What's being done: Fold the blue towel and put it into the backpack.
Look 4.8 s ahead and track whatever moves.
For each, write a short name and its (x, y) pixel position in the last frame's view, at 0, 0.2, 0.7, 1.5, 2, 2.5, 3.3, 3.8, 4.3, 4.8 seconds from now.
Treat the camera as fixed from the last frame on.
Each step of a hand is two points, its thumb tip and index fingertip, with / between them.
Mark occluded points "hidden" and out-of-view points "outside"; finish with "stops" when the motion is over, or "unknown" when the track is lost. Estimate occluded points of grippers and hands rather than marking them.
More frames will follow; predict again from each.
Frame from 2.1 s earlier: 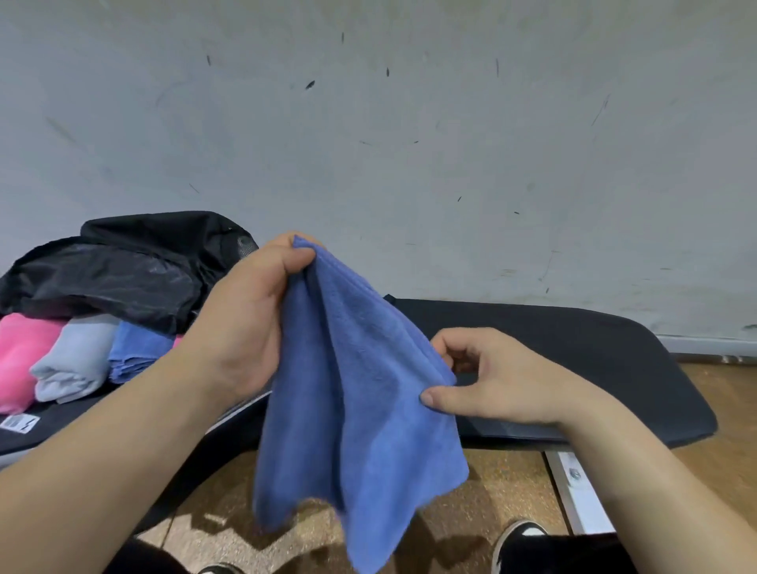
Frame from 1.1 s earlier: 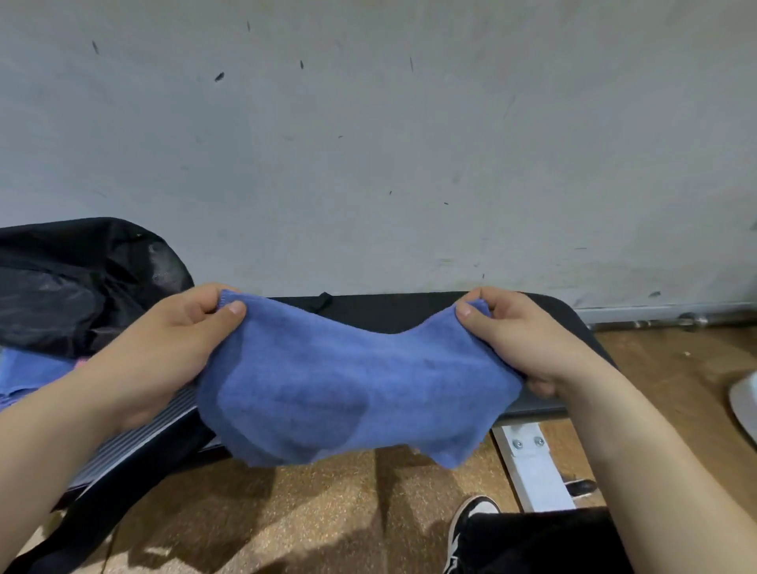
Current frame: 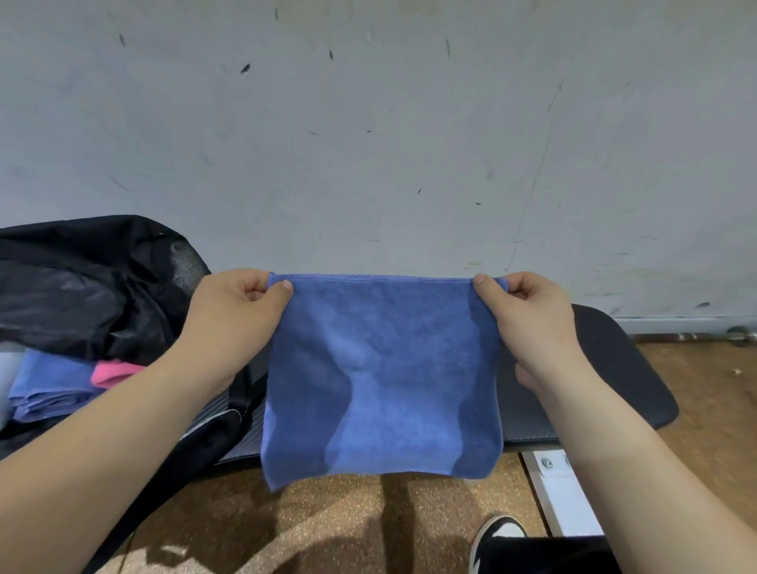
blue microfiber towel: (382, 376) (381, 387) (370, 398) (349, 404) (360, 419) (376, 362) (377, 401) (377, 407) (376, 373) (377, 394)
left hand: (284, 283)/(283, 307) (337, 291)/(348, 308) (364, 306)/(372, 334) (289, 276)/(310, 287) (316, 304)/(326, 313) (331, 277)/(342, 279) (317, 388)/(332, 398) (336, 378)/(348, 365) (335, 358)/(337, 341) (346, 395)/(338, 392)
right hand: (481, 276)/(489, 302) (431, 289)/(429, 305) (386, 304)/(381, 314) (413, 298)/(402, 306) (416, 301)/(421, 312) (427, 282)/(425, 275) (411, 402)/(436, 417) (412, 376)/(406, 357) (424, 360)/(425, 345) (410, 398)/(427, 404)

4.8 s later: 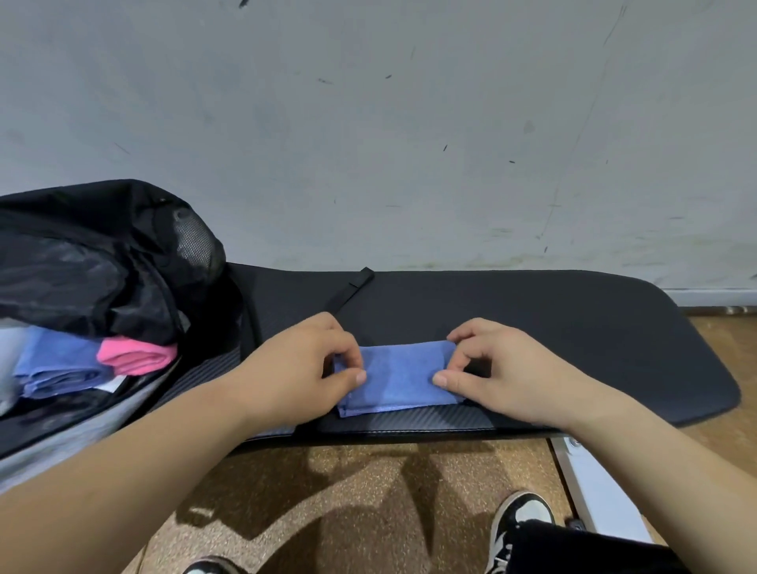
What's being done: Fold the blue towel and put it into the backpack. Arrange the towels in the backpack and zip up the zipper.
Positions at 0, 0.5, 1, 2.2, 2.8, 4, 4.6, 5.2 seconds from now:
blue microfiber towel: (400, 376) (403, 373) (84, 434) outside outside outside stops
black and grey backpack: (101, 308) (101, 308) (101, 308) (3, 355) outside outside (7, 340) (3, 346)
small pink rolled towel: (136, 355) (136, 355) (136, 355) (136, 355) hidden (82, 307) (35, 297) (35, 297)
blue rolled towel: (62, 362) (62, 362) (62, 362) (62, 362) (62, 362) (62, 362) (44, 318) outside
left hand: (366, 378)/(357, 374) (363, 378)/(382, 344) (285, 373)/(300, 322) outside outside (129, 301)/(102, 325) (63, 330)/(45, 336) (64, 338)/(38, 347)
right hand: (437, 382)/(455, 388) (403, 403)/(391, 365) (275, 343)/(299, 332) (59, 353)/(51, 303) (34, 366)/(40, 332) (108, 241)/(119, 249) (117, 235)/(119, 228) (51, 274)/(80, 264)

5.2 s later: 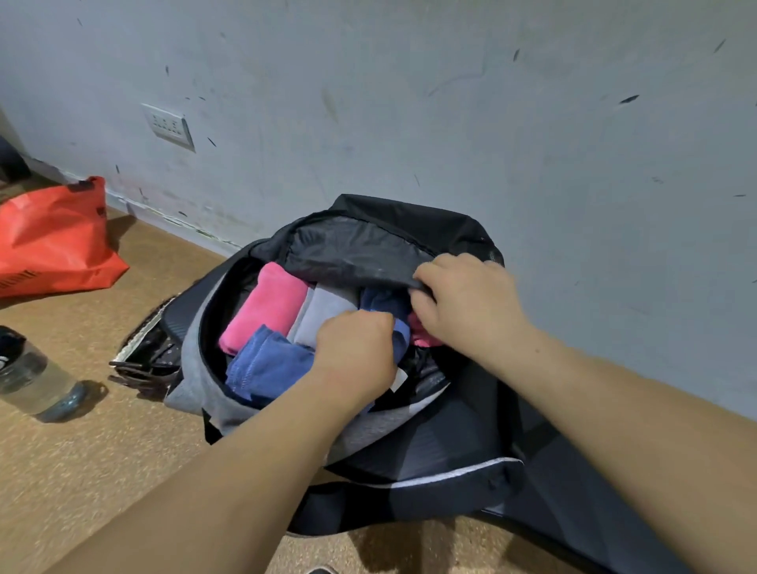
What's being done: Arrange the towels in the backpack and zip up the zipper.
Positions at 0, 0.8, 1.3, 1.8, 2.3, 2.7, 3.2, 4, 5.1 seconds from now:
blue microfiber towel: (274, 367) (274, 367) (274, 367) (274, 367) (274, 367) (274, 367) (274, 367) (274, 367) (324, 454)
black and grey backpack: (355, 331) (365, 330) (375, 340) (362, 340) (385, 356) (387, 358) (387, 362) (380, 356) (392, 363)
blue rolled towel: (388, 317) (404, 302) (418, 308) (413, 330) stops
grey rolled towel: (323, 312) (323, 312) (334, 315) (345, 317) (370, 310) stops
large pink rolled towel: (265, 308) (265, 308) (265, 308) (265, 308) (265, 308) (265, 308) (310, 310) (332, 284) (314, 305)
left hand: (380, 339)/(375, 342) (375, 323)/(382, 327) (371, 307)/(378, 308) (343, 357)/(339, 324) (349, 324)/(352, 312) (369, 325)/(356, 333) (307, 320)/(298, 319) (336, 308)/(327, 281) (333, 458)/(324, 428)
right hand: (413, 290)/(427, 287) (453, 236)/(456, 257) (469, 257)/(456, 223) (399, 305)/(396, 273) (441, 240)/(435, 240) (437, 242)/(431, 243) (436, 268)/(402, 233) (389, 225)/(397, 225) (394, 280)/(390, 268)

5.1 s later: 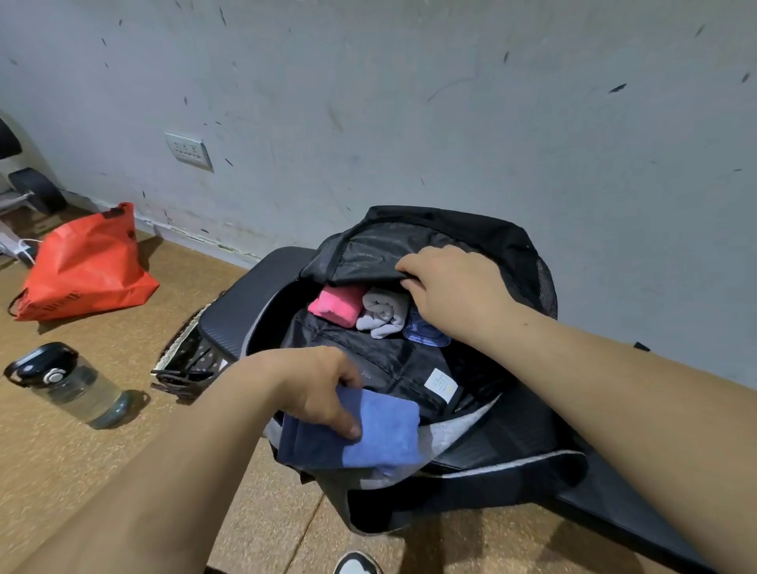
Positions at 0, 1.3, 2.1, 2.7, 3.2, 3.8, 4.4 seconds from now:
blue microfiber towel: (352, 430) (402, 341) hidden hidden hidden hidden hidden
left hand: (361, 435)/(351, 411) (367, 325)/(370, 323) (393, 293)/(397, 288) (318, 344)/(301, 357) (295, 313)/(303, 315) (251, 418)/(248, 417) (270, 443)/(256, 443)
right hand: (404, 274)/(400, 264) (429, 271)/(437, 273) (396, 470)/(400, 434) (382, 367)/(402, 356) (317, 331)/(336, 319) (280, 348)/(294, 327) (307, 392)/(292, 382)

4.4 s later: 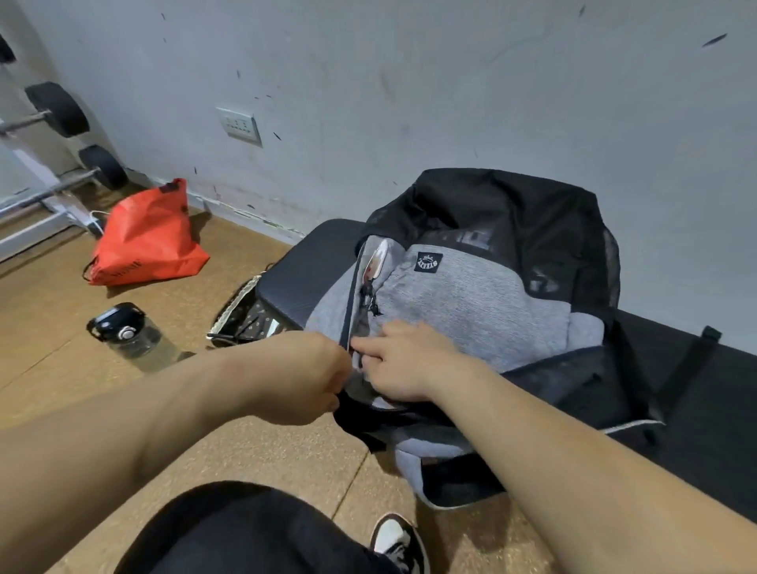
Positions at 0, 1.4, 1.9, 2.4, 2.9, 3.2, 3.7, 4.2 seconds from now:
black and grey backpack: (473, 308) (465, 315) (468, 311) (471, 312) (474, 307) (469, 304) (464, 304) (442, 289)
left hand: (335, 396)/(321, 396) (340, 351)/(348, 359) (454, 409)/(461, 397) (450, 395)/(458, 385) (512, 400)/(493, 391) (516, 408)/(489, 396) (525, 402)/(510, 367) (503, 374)/(497, 310)
right hand: (366, 353)/(349, 345) (446, 392)/(450, 397) (485, 409)/(495, 421) (559, 389)/(555, 396) (557, 381)/(558, 397) (607, 352)/(607, 361) (594, 312)/(606, 288) (528, 301)/(537, 277)

